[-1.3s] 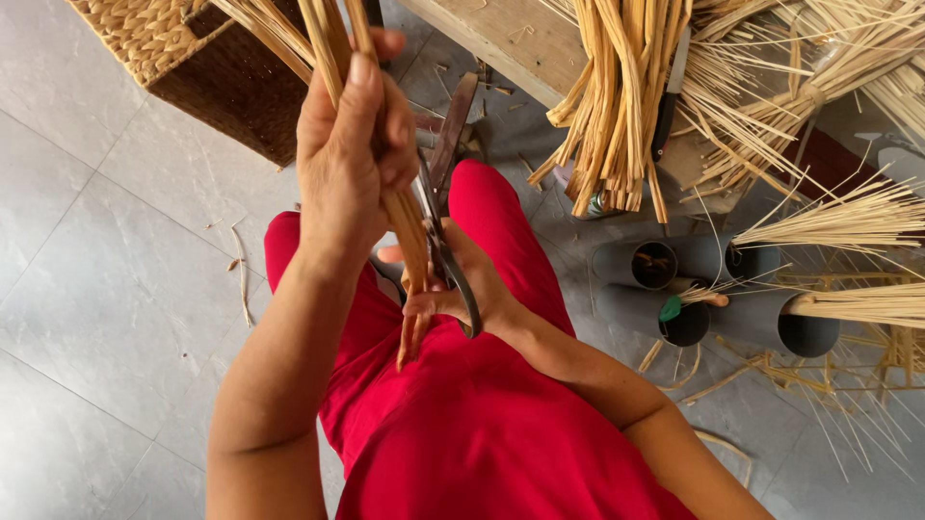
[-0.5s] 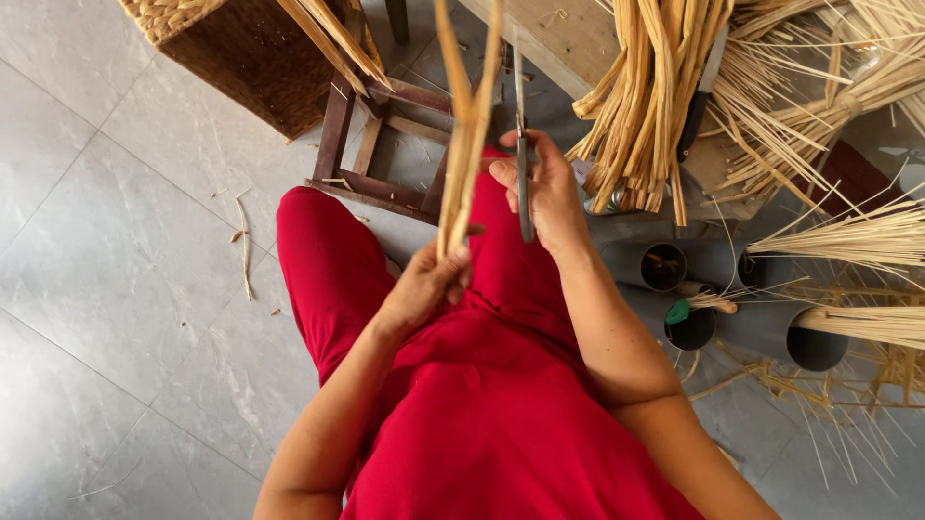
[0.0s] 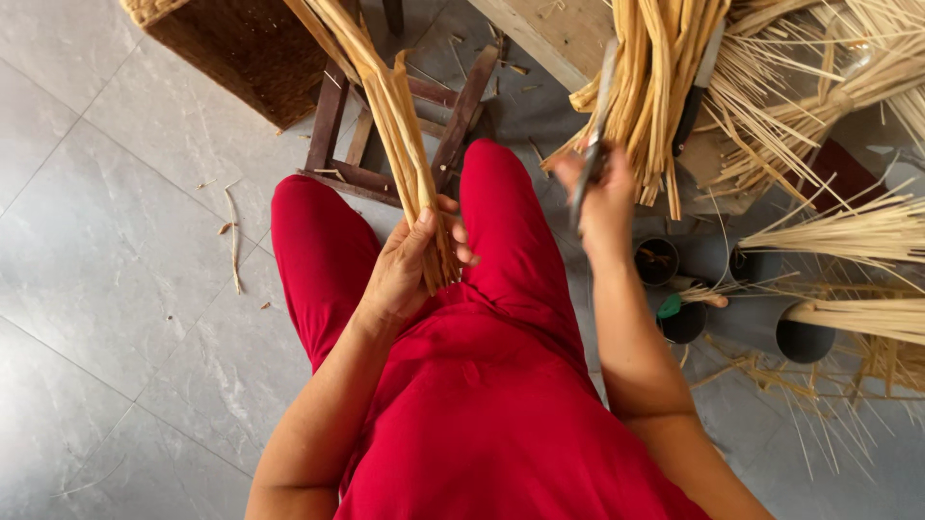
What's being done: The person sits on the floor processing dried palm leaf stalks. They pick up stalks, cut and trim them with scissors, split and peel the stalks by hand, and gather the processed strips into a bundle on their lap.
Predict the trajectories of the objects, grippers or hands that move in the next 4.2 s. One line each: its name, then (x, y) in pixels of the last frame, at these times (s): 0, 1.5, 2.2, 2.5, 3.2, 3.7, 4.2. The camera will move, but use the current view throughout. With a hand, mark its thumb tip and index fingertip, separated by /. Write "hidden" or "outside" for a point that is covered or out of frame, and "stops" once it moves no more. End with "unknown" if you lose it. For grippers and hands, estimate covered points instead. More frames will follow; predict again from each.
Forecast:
metal scissors with grey handles: (594, 144) (581, 147) (563, 176) (551, 197) (511, 251) (592, 231) (593, 230)
bundle of dried palm stalks: (402, 144) (516, 164) (520, 162) (533, 193) (499, 176) (408, 141) (436, 256)
left hand: (424, 210)/(452, 207) (542, 206)/(548, 211) (526, 221)/(528, 209) (539, 283)/(529, 276) (537, 85)/(531, 47) (491, 62)/(512, 58) (496, 254)/(492, 239)
right hand: (561, 166)/(584, 147) (552, 163)/(574, 142) (541, 189)/(555, 178) (522, 219)/(526, 183) (476, 292)/(493, 257) (574, 281)/(581, 211) (598, 312)/(586, 208)

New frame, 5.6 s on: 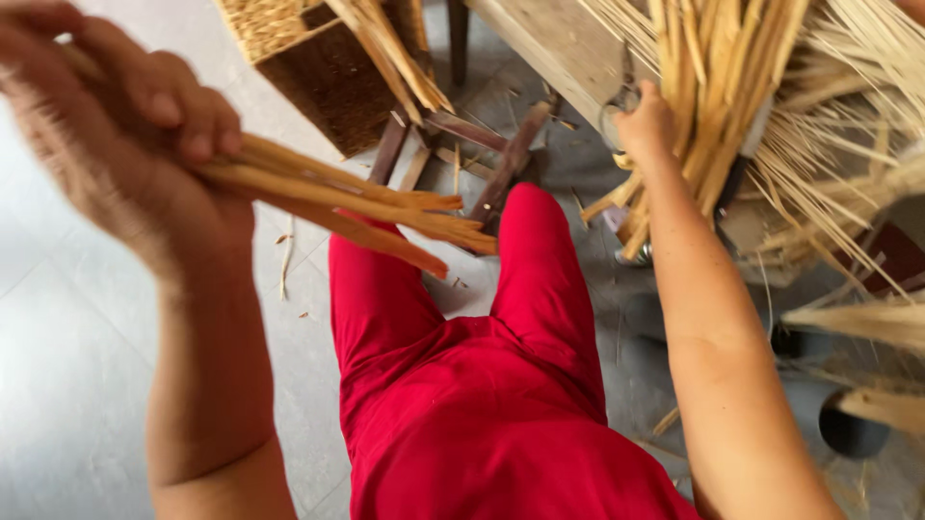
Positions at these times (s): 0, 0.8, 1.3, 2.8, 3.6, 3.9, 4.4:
metal scissors with grey handles: (626, 92) (619, 110) stops
bundle of dried palm stalks: (253, 166) (307, 264) (430, 374) (408, 419) (406, 382) (371, 371) (384, 404)
long twisted palm stalk: hidden hidden hidden hidden hidden (470, 392) (461, 432)
left hand: outside/(109, 39) (242, 269)/(268, 248) (181, 405)/(114, 417) (467, 398)/(446, 367) (446, 334)/(439, 325) (395, 324)/(393, 314) (439, 375)/(432, 364)
right hand: (612, 107)/(637, 74) (526, 229)/(456, 196) (447, 341)/(443, 328) (461, 374)/(465, 367) (445, 368)/(451, 361) (528, 353)/(524, 340) (473, 364)/(473, 347)

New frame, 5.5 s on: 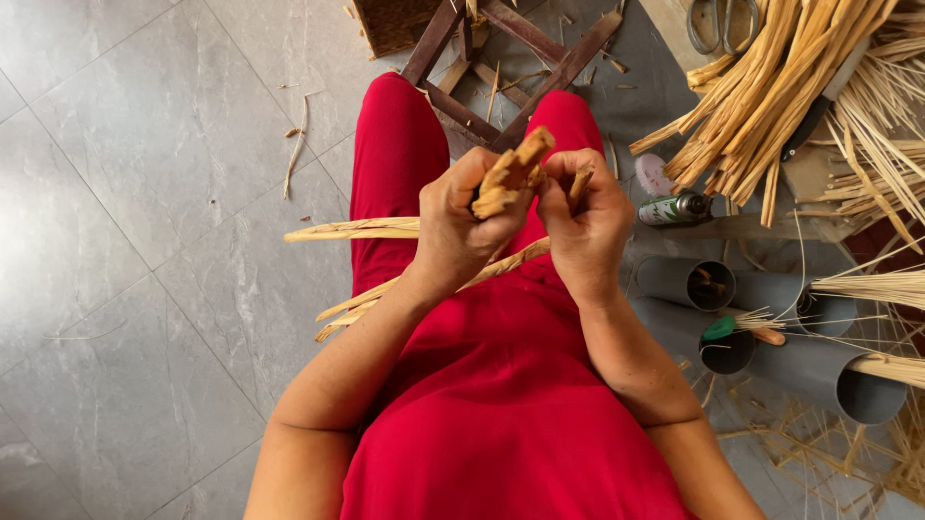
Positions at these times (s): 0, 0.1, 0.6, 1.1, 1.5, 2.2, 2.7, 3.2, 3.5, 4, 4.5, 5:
bundle of dried palm stalks: (470, 217) (469, 212) (465, 211) (465, 220) (364, 169) (54, 200) (325, 94) (388, 105) (395, 145) outside (340, 74) (320, 97)
long twisted palm stalk: (528, 254) (532, 252) (532, 249) (528, 249) (545, 243) (746, 251) (598, 208) (520, 183) (553, 149) (599, 131) (550, 200) (540, 215)
forked split palm strip: hidden hidden hidden hidden (572, 145) (679, 158) (529, 140) (485, 62) (502, 24) outside (486, 36) (481, 39)
left hand: (528, 192)/(507, 185) (527, 187)/(511, 181) (525, 181)/(504, 177) (526, 192)/(510, 179) (375, 147)/(387, 144) outside (375, 87)/(344, 59) (456, 85)/(458, 52) (437, 116)/(429, 84) outside (367, 25)/(377, 28) (351, 76)/(361, 68)
right hand: (544, 173)/(548, 178) (558, 171)/(558, 174) (538, 181)/(547, 162) (538, 174)/(534, 172) (635, 139)/(636, 137) (883, 195)/(882, 198) (626, 94)/(625, 82) (460, 74)/(463, 61) outside outside (569, 93)/(576, 95) (569, 104)/(592, 104)

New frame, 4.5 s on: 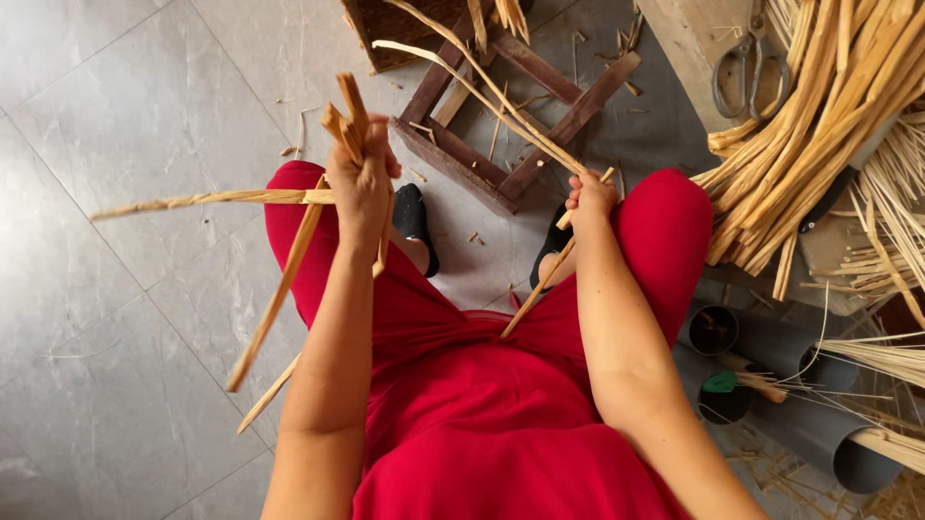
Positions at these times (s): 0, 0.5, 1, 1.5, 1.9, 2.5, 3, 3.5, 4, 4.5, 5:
bundle of dried palm stalks: (347, 173) (327, 208) (322, 229) (357, 244) (401, 285) (412, 343) (424, 354) (437, 361) (442, 378) (434, 378) (444, 362)
long twisted palm stalk: (556, 264) (546, 276) (529, 291) (541, 283) (530, 351) (525, 457) (538, 464) (508, 444) (497, 450) (506, 437) (507, 449)
forked split palm strip: (499, 101) (491, 103) (472, 157) stops
left hand: (377, 125)/(387, 123) (360, 188)/(370, 174) (349, 220)/(359, 195) (400, 221)/(391, 194) (470, 289)/(455, 266) (486, 356)/(468, 334) (500, 368)/(492, 343) (505, 358)/(490, 348) (503, 371)/(486, 368) (508, 379)/(478, 377) (504, 365)/(487, 352)
right hand: (582, 159)/(588, 161) (581, 170)/(605, 168) (490, 207)/(498, 181) (502, 223)/(504, 205) (523, 245)/(531, 184) (488, 379)/(501, 338) (521, 359)/(530, 347) (514, 371)/(533, 368) (513, 366)/(527, 370) (526, 362)/(530, 358) (515, 373)/(524, 353)

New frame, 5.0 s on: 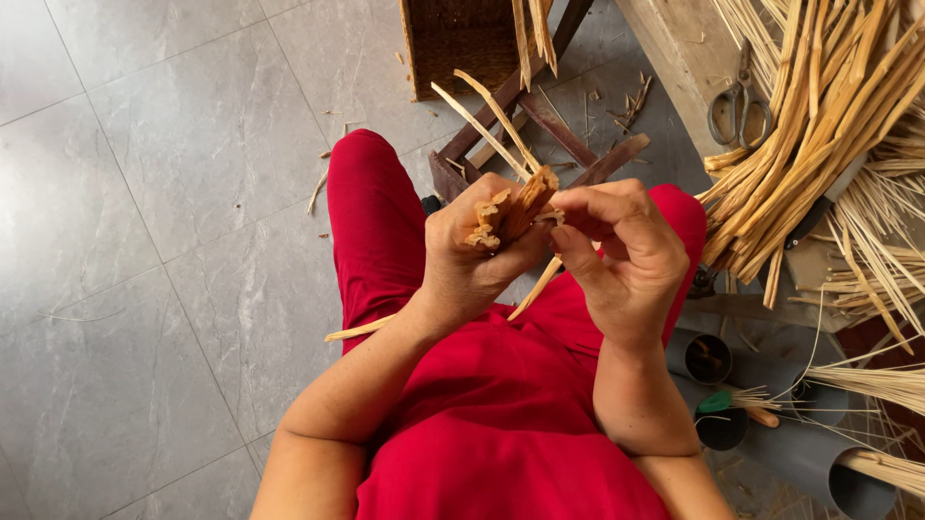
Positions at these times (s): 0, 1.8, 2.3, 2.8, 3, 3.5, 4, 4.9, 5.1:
bundle of dried palm stalks: (491, 220) (108, 185) (466, 127) (344, 149) (366, 159) (429, 181) (478, 216) (487, 230) (489, 231)
long twisted palm stalk: (554, 264) hidden (566, 147) (525, 126) (518, 122) (514, 150) (510, 130) stops
left hand: (546, 226)/(533, 208) (2, 118)/outside (511, 148)/(505, 109) (340, 121)/(366, 123) (379, 135)/(394, 124) (467, 174)/(473, 152) (525, 228)/(519, 205) (538, 216)/(522, 204) (540, 215)/(519, 203)

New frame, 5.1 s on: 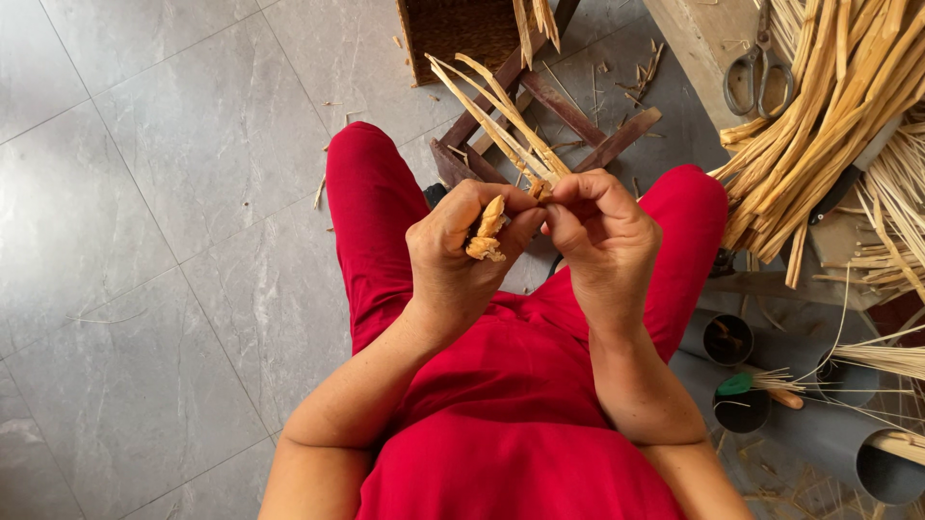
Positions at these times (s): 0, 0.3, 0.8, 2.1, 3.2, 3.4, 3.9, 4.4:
bundle of dried palm stalks: (488, 231) (489, 233) (500, 247) (497, 285) (150, 198) (340, 194) (354, 159) (360, 177)
thin split palm strip: hidden hidden hidden (547, 212) (666, 182) (687, 177) (554, 40) (526, 147)
left hand: (540, 213)/(518, 202) (537, 214)/(516, 207) (531, 222)/(519, 217) (539, 253)/(535, 255) (76, 168)/(38, 152) (363, 180)/(335, 149) (385, 117)/(380, 103) (363, 133)/(396, 130)
right hand: (551, 206)/(554, 194) (546, 210)/(553, 202) (546, 217)/(549, 211) (568, 163)/(552, 168) unknown

